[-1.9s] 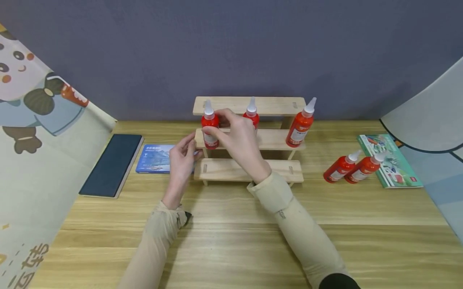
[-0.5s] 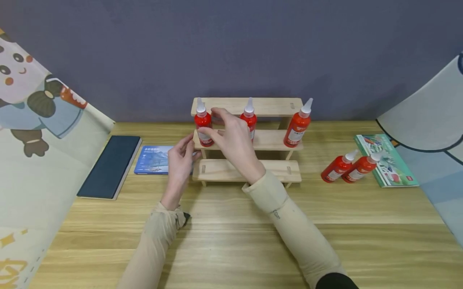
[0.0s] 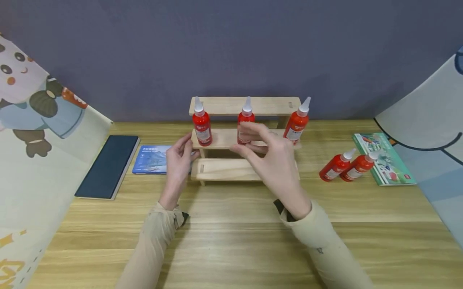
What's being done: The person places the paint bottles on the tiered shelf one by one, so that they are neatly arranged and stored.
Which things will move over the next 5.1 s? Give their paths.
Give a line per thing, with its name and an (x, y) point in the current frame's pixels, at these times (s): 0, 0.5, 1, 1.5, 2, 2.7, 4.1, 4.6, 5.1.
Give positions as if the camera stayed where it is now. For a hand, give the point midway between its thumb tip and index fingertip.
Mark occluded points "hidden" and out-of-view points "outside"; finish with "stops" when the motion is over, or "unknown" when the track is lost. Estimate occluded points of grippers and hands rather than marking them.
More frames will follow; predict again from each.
right hand: (237, 137) (303, 136) (342, 138) (359, 143) (368, 146) (363, 155) (347, 164) stops

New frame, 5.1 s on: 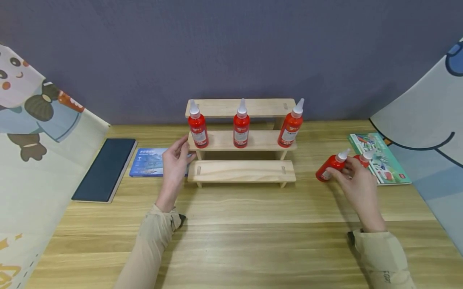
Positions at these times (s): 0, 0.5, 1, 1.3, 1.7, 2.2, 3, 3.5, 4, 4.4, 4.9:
red paint bottle with white cap: (333, 166) (332, 167) (333, 166) (333, 164) (331, 161) (325, 157) (306, 158) (291, 161) stops
right hand: (339, 165) (340, 164) (340, 165) (340, 162) (340, 158) (332, 156) (312, 157) (297, 159) (296, 160) (297, 160) (321, 147)

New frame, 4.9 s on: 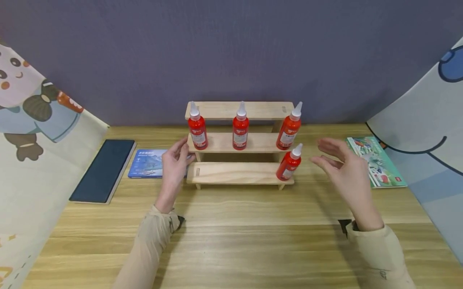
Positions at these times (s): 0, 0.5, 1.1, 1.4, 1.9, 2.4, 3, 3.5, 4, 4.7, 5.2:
red paint bottle with white cap: (355, 167) (355, 167) (355, 167) (355, 167) (355, 167) (355, 167) (353, 167) (352, 167) (352, 168) (352, 162) (347, 158)
right hand: (319, 149) (351, 145) (376, 147) (377, 153) (372, 163) (367, 170) (363, 169) (361, 167) (360, 167) (361, 162) (357, 163)

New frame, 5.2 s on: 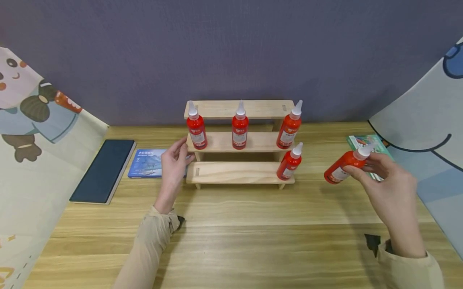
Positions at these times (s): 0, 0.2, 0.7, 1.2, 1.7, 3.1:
red paint bottle with white cap: (347, 165) (345, 165) (335, 165) (315, 166) (287, 167) (245, 164)
right hand: (359, 163) (356, 163) (345, 162) (322, 163) (291, 163) (245, 162)

